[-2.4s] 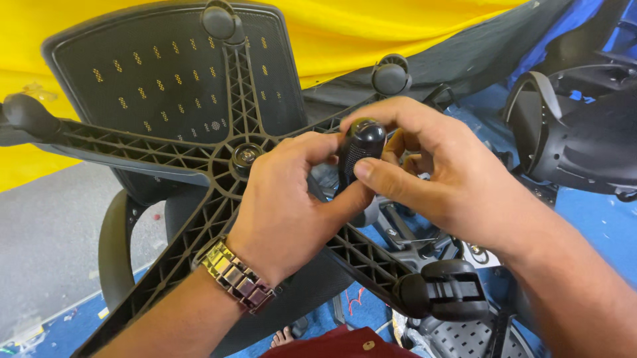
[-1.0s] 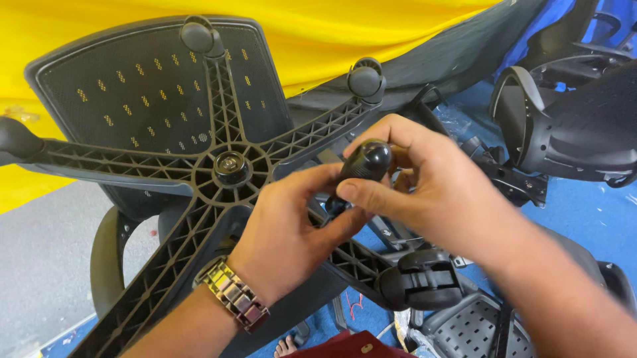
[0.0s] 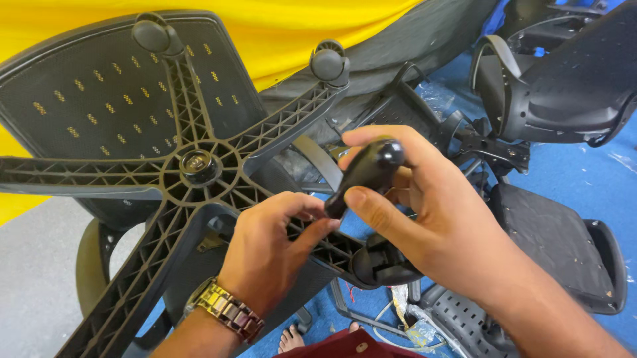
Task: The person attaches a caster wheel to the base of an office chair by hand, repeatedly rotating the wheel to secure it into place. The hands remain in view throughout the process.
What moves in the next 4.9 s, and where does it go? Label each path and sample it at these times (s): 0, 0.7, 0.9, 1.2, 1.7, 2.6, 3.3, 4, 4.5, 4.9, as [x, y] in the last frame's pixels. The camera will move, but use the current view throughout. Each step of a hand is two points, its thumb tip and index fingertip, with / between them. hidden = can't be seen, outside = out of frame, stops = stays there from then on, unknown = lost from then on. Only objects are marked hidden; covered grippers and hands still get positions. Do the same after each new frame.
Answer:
black-handled screwdriver: [364, 175] [346, 189] [345, 183] [356, 185] [341, 183] [342, 186] [341, 191] [337, 174] [345, 186] [340, 186]
left hand: [334, 224]/[321, 207] [350, 224]/[335, 169] [348, 216]/[331, 175] [352, 218]/[335, 173] [351, 212]/[325, 172] [356, 222]/[341, 178] [362, 225]/[343, 159] [348, 210]/[326, 161] [354, 225]/[332, 160] [353, 226]/[335, 178]
right hand: [355, 199]/[350, 147] [326, 216]/[347, 167] [340, 209]/[342, 162] [333, 206]/[361, 172] [332, 209]/[347, 169] [339, 209]/[331, 163] [346, 219]/[360, 179] [351, 194]/[343, 148] [344, 210]/[340, 171] [346, 215]/[334, 172]

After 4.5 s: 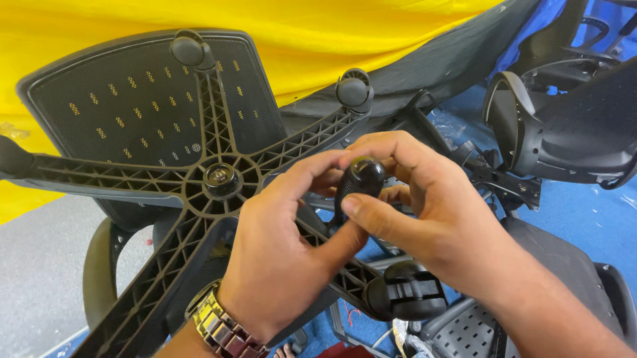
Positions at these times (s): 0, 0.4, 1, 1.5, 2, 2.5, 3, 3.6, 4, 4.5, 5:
black-handled screwdriver: [358, 185] [353, 185] [351, 183] [348, 181] [335, 186] [335, 181] [338, 181] [339, 180] [347, 183] [338, 186] [346, 188]
left hand: [365, 222]/[348, 159] [364, 223]/[349, 177] [356, 219]/[339, 174] [353, 220]/[331, 171] [353, 215]/[335, 182] [355, 211]/[336, 171] [356, 215]/[336, 178] [352, 218]/[327, 175] [353, 219]/[335, 180] [353, 223]/[338, 184] [358, 226]/[336, 182]
right hand: [356, 207]/[353, 171] [357, 212]/[347, 172] [340, 204]/[354, 161] [339, 206]/[342, 160] [338, 215]/[327, 172] [351, 193]/[337, 153] [347, 202]/[335, 168] [340, 204]/[339, 165] [345, 202]/[334, 159] [347, 207]/[339, 176] [346, 210]/[351, 175]

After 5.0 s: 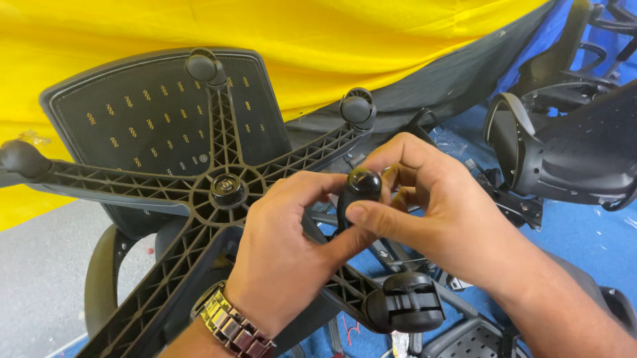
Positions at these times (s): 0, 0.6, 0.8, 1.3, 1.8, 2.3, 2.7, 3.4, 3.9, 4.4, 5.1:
left hand: [369, 229]/[349, 187] [372, 228]/[360, 189] [375, 233]/[358, 191] [371, 231]/[356, 192] [366, 226]/[352, 187] [367, 222]/[351, 189] [366, 224]/[353, 187] [374, 232]/[357, 187] [381, 229]/[363, 182] [377, 231]/[361, 192] [370, 230]/[359, 191]
right hand: [357, 214]/[362, 181] [364, 209]/[354, 171] [355, 210]/[365, 184] [353, 211]/[370, 179] [350, 209]/[368, 178] [358, 209]/[361, 172] [347, 211]/[363, 182] [352, 208]/[361, 188] [360, 206]/[367, 181] [351, 212]/[373, 189] [361, 220]/[350, 183]

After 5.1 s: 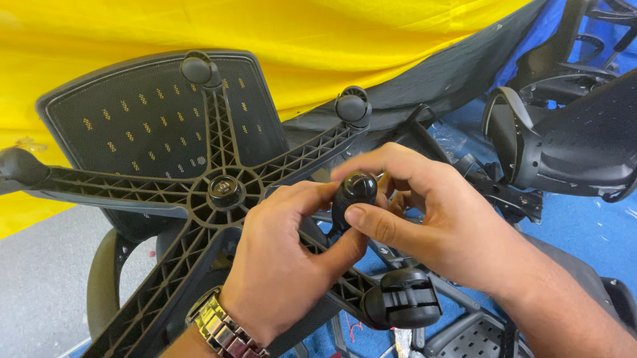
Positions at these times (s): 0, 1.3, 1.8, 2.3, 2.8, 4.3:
black-handled screwdriver: [353, 197] [360, 197] [364, 200] [364, 194] [365, 196] [342, 190]
left hand: [362, 233]/[350, 194] [365, 236]/[345, 195] [363, 237]/[347, 200] [365, 235]/[348, 199] [366, 239]/[355, 196] [351, 232]/[335, 187]
right hand: [353, 223]/[342, 186] [343, 222]/[366, 188] [346, 228]/[368, 186] [341, 218]/[364, 180] [345, 224]/[365, 180] [336, 218]/[328, 177]

